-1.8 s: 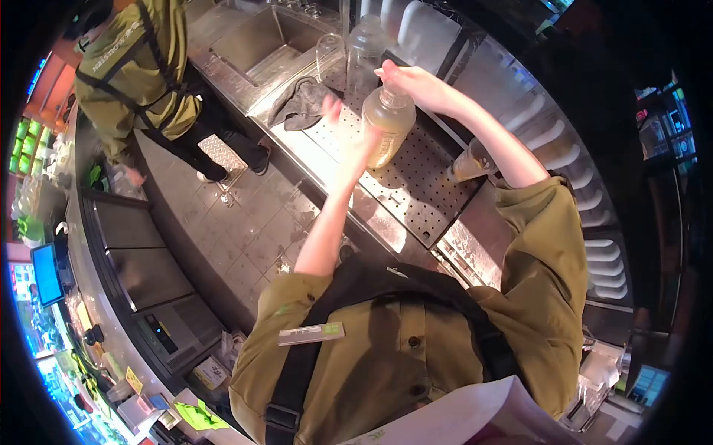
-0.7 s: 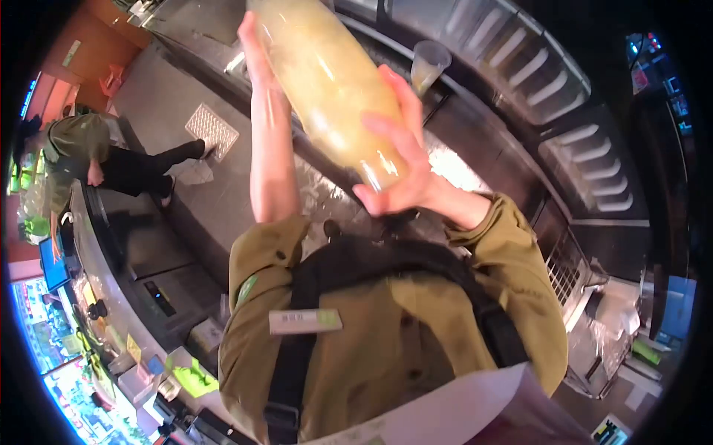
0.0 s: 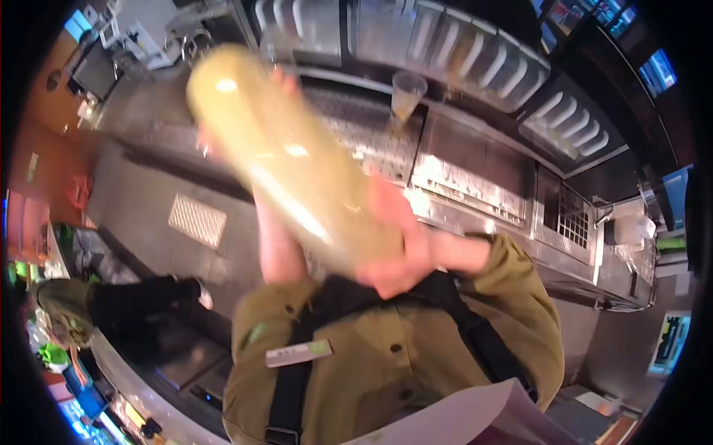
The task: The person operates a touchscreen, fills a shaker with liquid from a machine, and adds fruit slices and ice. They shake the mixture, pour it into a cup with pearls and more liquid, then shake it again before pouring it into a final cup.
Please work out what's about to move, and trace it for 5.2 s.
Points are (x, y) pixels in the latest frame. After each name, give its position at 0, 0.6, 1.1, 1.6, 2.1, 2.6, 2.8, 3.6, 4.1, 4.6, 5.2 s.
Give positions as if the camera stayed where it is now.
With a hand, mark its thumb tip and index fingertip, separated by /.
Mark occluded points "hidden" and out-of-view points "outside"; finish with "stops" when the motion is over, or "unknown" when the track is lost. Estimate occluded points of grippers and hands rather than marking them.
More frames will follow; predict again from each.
clear plastic shaker body: (273, 139) (289, 130) (257, 145) (256, 175) (331, 112) (336, 197) (324, 182) (280, 93) (267, 76) (263, 62) (259, 66)
clear shaker strainer lid: (354, 228) (364, 184) (336, 217) (341, 245) (386, 107) (347, 158) (323, 142) (335, 86) (332, 83) (329, 75) (323, 80)
clear plastic cup with fruit slices: (405, 96) (405, 96) (405, 96) (405, 96) (405, 96) (405, 96) (405, 96) (353, 97) (346, 102) (338, 103) (328, 107)
left hand: (211, 121)/(242, 71) (205, 95)/(239, 59) (195, 131)/(232, 88) (186, 136)/(222, 90) (315, 126)/(282, 103) (349, 217)/(315, 158) (337, 197)/(294, 147) (290, 113)/(324, 73) (278, 97)/(330, 70) (272, 83)/(330, 63) (270, 79)/(326, 67)
right hand: (368, 280)/(364, 229) (352, 262)/(345, 221) (347, 278)/(330, 265) (352, 277)/(334, 262) (386, 108)/(369, 80) (366, 118)/(373, 90) (378, 158)/(388, 143) (342, 119)/(368, 92) (336, 121)/(359, 97) (333, 120)/(355, 92) (324, 122)/(343, 92)

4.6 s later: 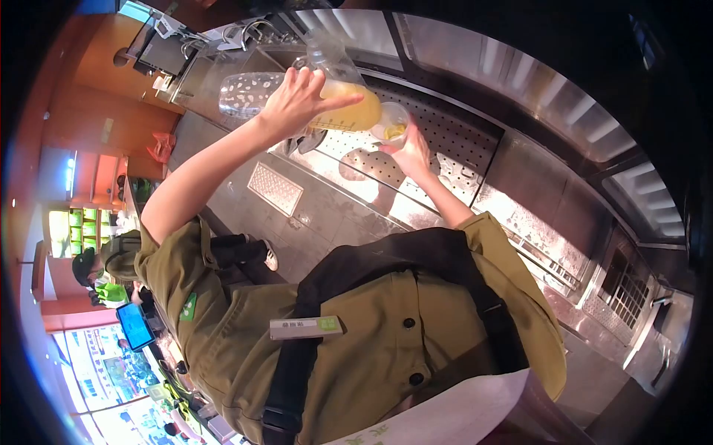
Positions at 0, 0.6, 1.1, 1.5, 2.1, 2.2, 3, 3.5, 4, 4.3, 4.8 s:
clear plastic shaker body: (287, 99) (285, 103) (283, 102) (284, 106) (282, 105) (281, 105) (278, 106) (276, 107) (269, 100) (269, 104) (291, 145)
clear shaker strainer lid: (367, 108) (360, 112) (359, 114) (358, 117) (357, 115) (357, 115) (355, 113) (353, 114) (349, 107) (348, 108) (347, 125)
right hand: (383, 147)/(412, 113) (374, 148)/(398, 113) (397, 151)/(412, 123) (417, 128)/(416, 117) (410, 128)/(399, 118) (410, 128)/(399, 118) stops

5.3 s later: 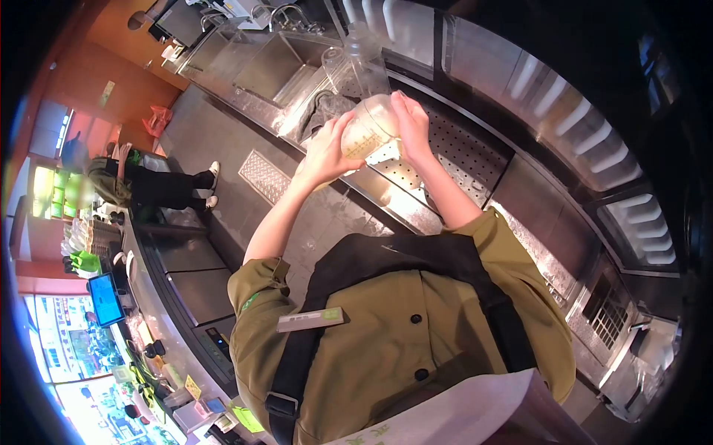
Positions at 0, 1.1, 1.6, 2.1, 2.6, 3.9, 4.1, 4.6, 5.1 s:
clear plastic shaker body: (349, 139) (347, 127) (364, 112) (374, 93) hidden hidden hidden hidden hidden
clear shaker strainer lid: (385, 115) (414, 104) (359, 75) (369, 63) hidden hidden hidden hidden hidden
clear plastic cup with fruit slices: (406, 130) (406, 130) (406, 130) (403, 130) (338, 147) (118, 240) (120, 244) (119, 242) (115, 237)
left hand: (360, 162)/(350, 112) (358, 146)/(353, 95) (380, 119)/(342, 81) (390, 103)/(348, 72) (274, 246)/(255, 249) (119, 233)/(110, 249) (118, 234)/(111, 251) (113, 231)/(108, 247) (109, 228)/(103, 242)
right hand: (399, 96)/(394, 100) (434, 83)/(432, 90) (355, 69)/(361, 50) (397, 141)/(395, 92) (322, 164)/(293, 126) (116, 234)/(107, 242) (115, 236)/(108, 247) (115, 217)/(107, 223) (112, 210)/(106, 217)

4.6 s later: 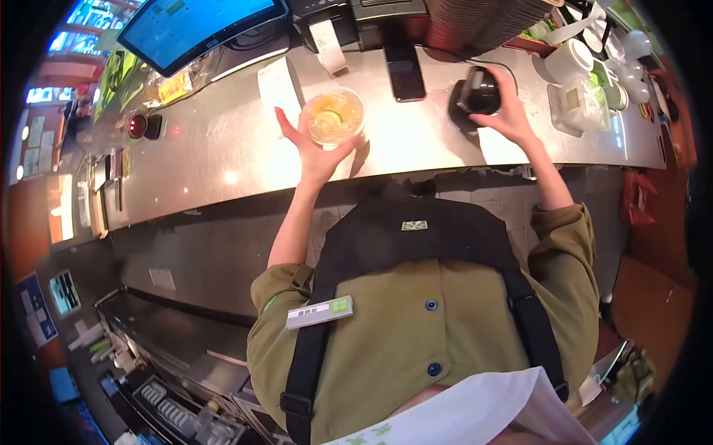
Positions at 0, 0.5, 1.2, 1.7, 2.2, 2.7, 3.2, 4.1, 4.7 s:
clear plastic cup with fruit slices: (334, 119) (378, 96) (337, 96) (336, 101) (320, 102) (317, 98) (335, 97) outside outside
black barcode scanner: (478, 96) (507, 92) (504, 97) stops
clear dome cup lid: hidden hidden hidden hidden (315, 97) (322, 94) (331, 90) outside outside
left hand: (357, 140)/(277, 108) (395, 111)/(305, 86) (362, 102)/(284, 99) (319, 115)/(306, 93) (291, 117)/(305, 87) (302, 102)/(311, 84) (366, 107)/(307, 92) unknown
right hand: (476, 117)/(486, 68) (522, 115)/(528, 69) unknown

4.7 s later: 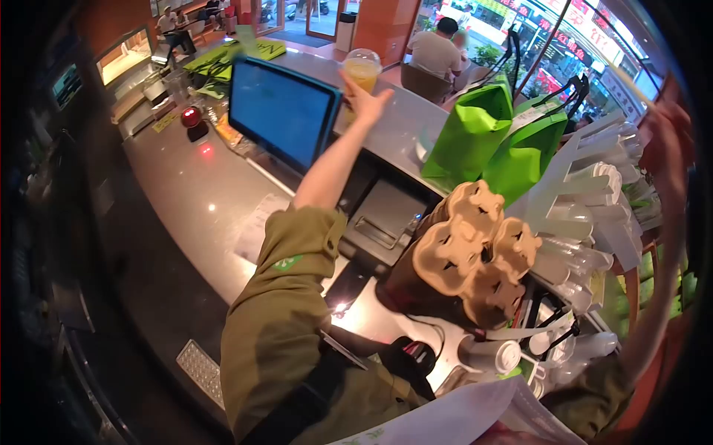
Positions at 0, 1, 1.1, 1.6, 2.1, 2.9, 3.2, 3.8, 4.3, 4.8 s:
clear plastic shaker body: hidden (35, 303) (35, 303) (35, 303) (35, 303) hidden (80, 389) (90, 414) hidden (81, 397)
clear shaker strainer lid: hidden hidden hidden hidden hidden hidden hidden (95, 401) (47, 340) (46, 300)
wrapped drinking straw: (632, 87) (393, 6) outside hidden hidden hidden hidden hidden hidden hidden
left hand: (390, 94)/(340, 71) (163, 370)/(163, 372) (137, 333)/(136, 333) (125, 309)/(128, 309) (49, 315)/(49, 317) unknown
right hand: (658, 124)/(660, 99) (371, 22)/(390, 17) outside (92, 129)/(92, 118) (46, 261)/(46, 261) unknown

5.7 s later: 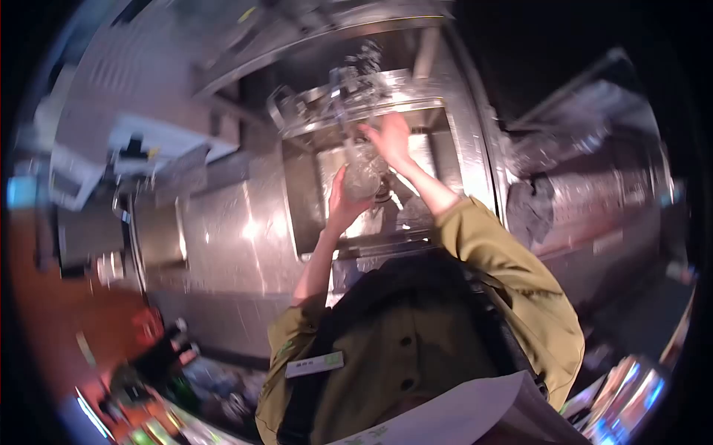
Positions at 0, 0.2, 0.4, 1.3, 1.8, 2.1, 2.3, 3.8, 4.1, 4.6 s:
clear plastic shaker body: (361, 178) (373, 174) (379, 194) (647, 262) (686, 195) (687, 169) hidden (686, 165) hidden hidden
left hand: (369, 200)/(341, 166) (374, 192)/(348, 160) (339, 180)/(344, 173) (647, 223)/(645, 201) unknown
right hand: (362, 131)/(380, 122) (358, 102)/(378, 97) (431, 151)/(441, 143) (639, 264)/(641, 266) (624, 293)/(620, 296) (682, 236)/(682, 234) unknown

